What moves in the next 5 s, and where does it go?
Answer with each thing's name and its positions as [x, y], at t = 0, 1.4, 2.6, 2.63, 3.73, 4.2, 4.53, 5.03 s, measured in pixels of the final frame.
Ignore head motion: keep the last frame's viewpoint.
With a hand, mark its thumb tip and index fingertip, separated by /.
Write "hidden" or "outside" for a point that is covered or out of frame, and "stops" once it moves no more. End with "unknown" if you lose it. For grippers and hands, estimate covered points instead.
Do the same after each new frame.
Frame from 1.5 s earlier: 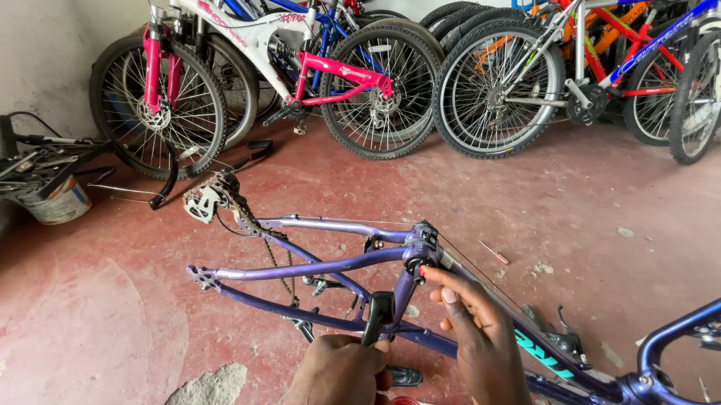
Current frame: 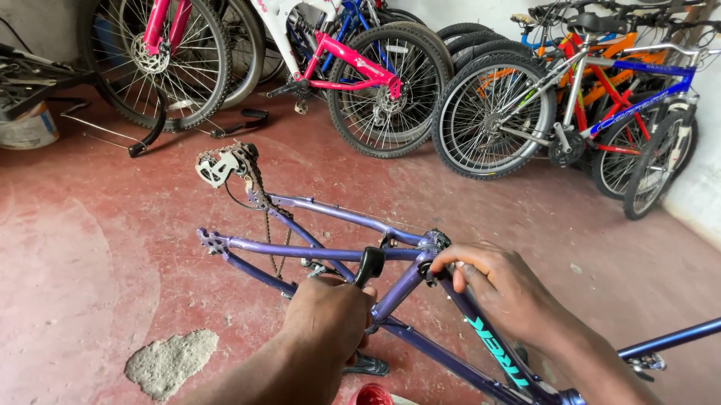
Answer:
black crank arm: [367, 271] [382, 284] [386, 284] [386, 282] [338, 362] [335, 366] [348, 334] [368, 255]
left hand: [364, 289]/[372, 315] [382, 305]/[384, 328] [377, 313]/[387, 329] [378, 310]/[384, 324] [351, 364]/[354, 382] outside [334, 387]/[334, 375] [379, 265]/[385, 276]
right hand: [467, 269]/[436, 273] [466, 307]/[447, 314] [451, 313]/[424, 288] [450, 313]/[425, 286] outside/[365, 401] [368, 404]/[358, 382] [381, 393]/[371, 383] [464, 305]/[432, 297]

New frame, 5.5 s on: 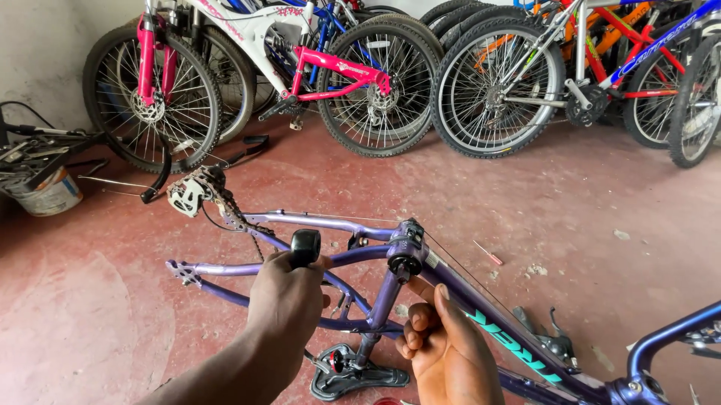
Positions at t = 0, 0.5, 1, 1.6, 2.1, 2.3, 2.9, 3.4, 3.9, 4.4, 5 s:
black crank arm: [304, 252] [312, 256] [323, 265] [328, 269] [330, 268] [321, 255] [320, 257] [318, 256] [320, 253] [318, 254] [311, 257]
left hand: [314, 257]/[327, 272] [321, 265]/[313, 255] [333, 270]/[334, 271] [340, 274]/[358, 298] [341, 271]/[358, 297] [332, 257]/[350, 282] [334, 256]/[345, 281] [335, 257]/[345, 276] [333, 253]/[346, 279] [332, 255]/[345, 279] [324, 254]/[338, 269]
right hand: [446, 292]/[411, 284] [448, 290]/[406, 286] [434, 289]/[394, 285] [436, 292]/[402, 290] [459, 293]/[406, 290] [486, 281]/[437, 279] [434, 219]/[413, 232] [436, 217]/[417, 232] [447, 203]/[417, 224] [445, 203]/[422, 237] [485, 201]/[437, 212]

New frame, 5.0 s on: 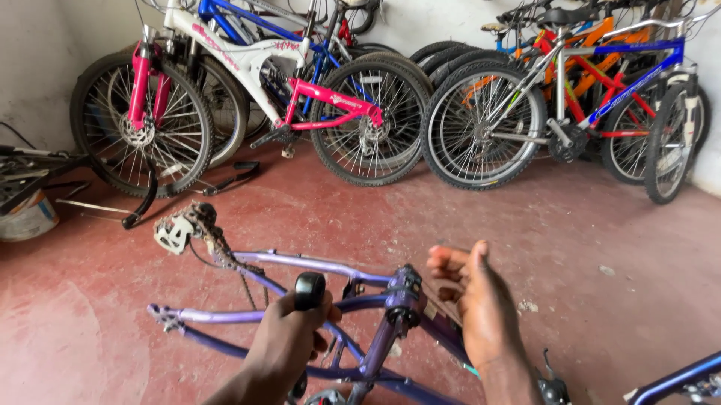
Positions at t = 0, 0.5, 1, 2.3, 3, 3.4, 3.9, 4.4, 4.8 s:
black crank arm: [308, 297] outside outside [325, 352] [310, 268] stops
left hand: [321, 295]/[334, 310] outside outside [338, 345]/[322, 384] [304, 277]/[312, 279] [299, 280]/[305, 279] stops
right hand: [488, 248]/[438, 255] outside outside [488, 274]/[466, 260] [440, 274]/[422, 268] [445, 274]/[419, 271] [439, 260]/[415, 261] [452, 264]/[432, 267] [445, 278]/[423, 281]

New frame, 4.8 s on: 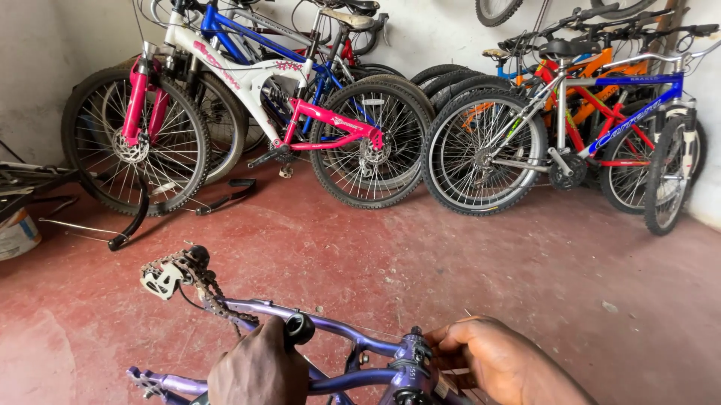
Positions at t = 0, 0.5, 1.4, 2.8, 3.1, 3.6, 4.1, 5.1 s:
right hand: [448, 346]/[423, 347] [445, 328]/[426, 342] [426, 277]/[407, 327] [457, 279]/[419, 328] [450, 281]/[419, 330] [436, 292]/[421, 335] [440, 272]/[413, 323] [457, 272]/[415, 319]

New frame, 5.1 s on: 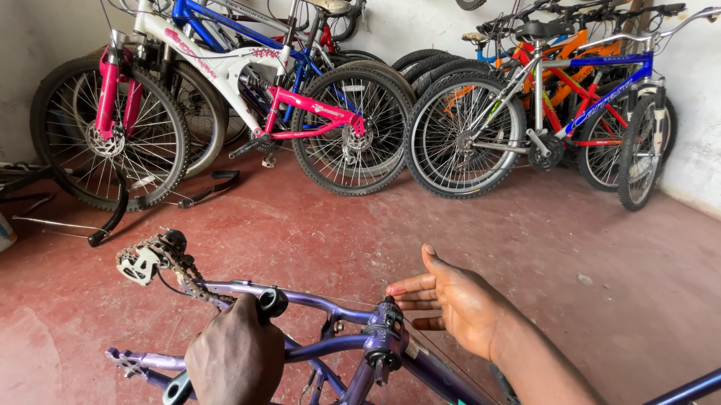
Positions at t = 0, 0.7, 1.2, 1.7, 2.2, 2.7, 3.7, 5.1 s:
black crank arm: [266, 308] [261, 308] [339, 280] [366, 378] outside outside [384, 404] [395, 391]
left hand: [255, 326]/[259, 333] [258, 324]/[259, 326] [361, 312]/[348, 298] outside outside outside outside outside
right hand: [428, 245]/[389, 293] [402, 251]/[392, 294] [411, 295]/[408, 277] outside outside/[422, 377] outside/[414, 362] outside/[413, 373] [434, 400]/[454, 378]

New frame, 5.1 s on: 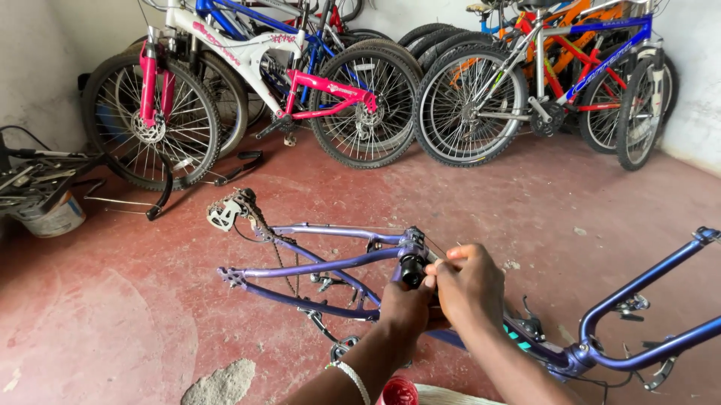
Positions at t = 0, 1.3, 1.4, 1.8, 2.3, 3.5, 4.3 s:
black crank arm: [412, 277] [398, 285] stops
left hand: [428, 280]/[435, 282] outside outside outside outside outside outside
right hand: [438, 268]/[451, 258] outside outside outside outside outside outside

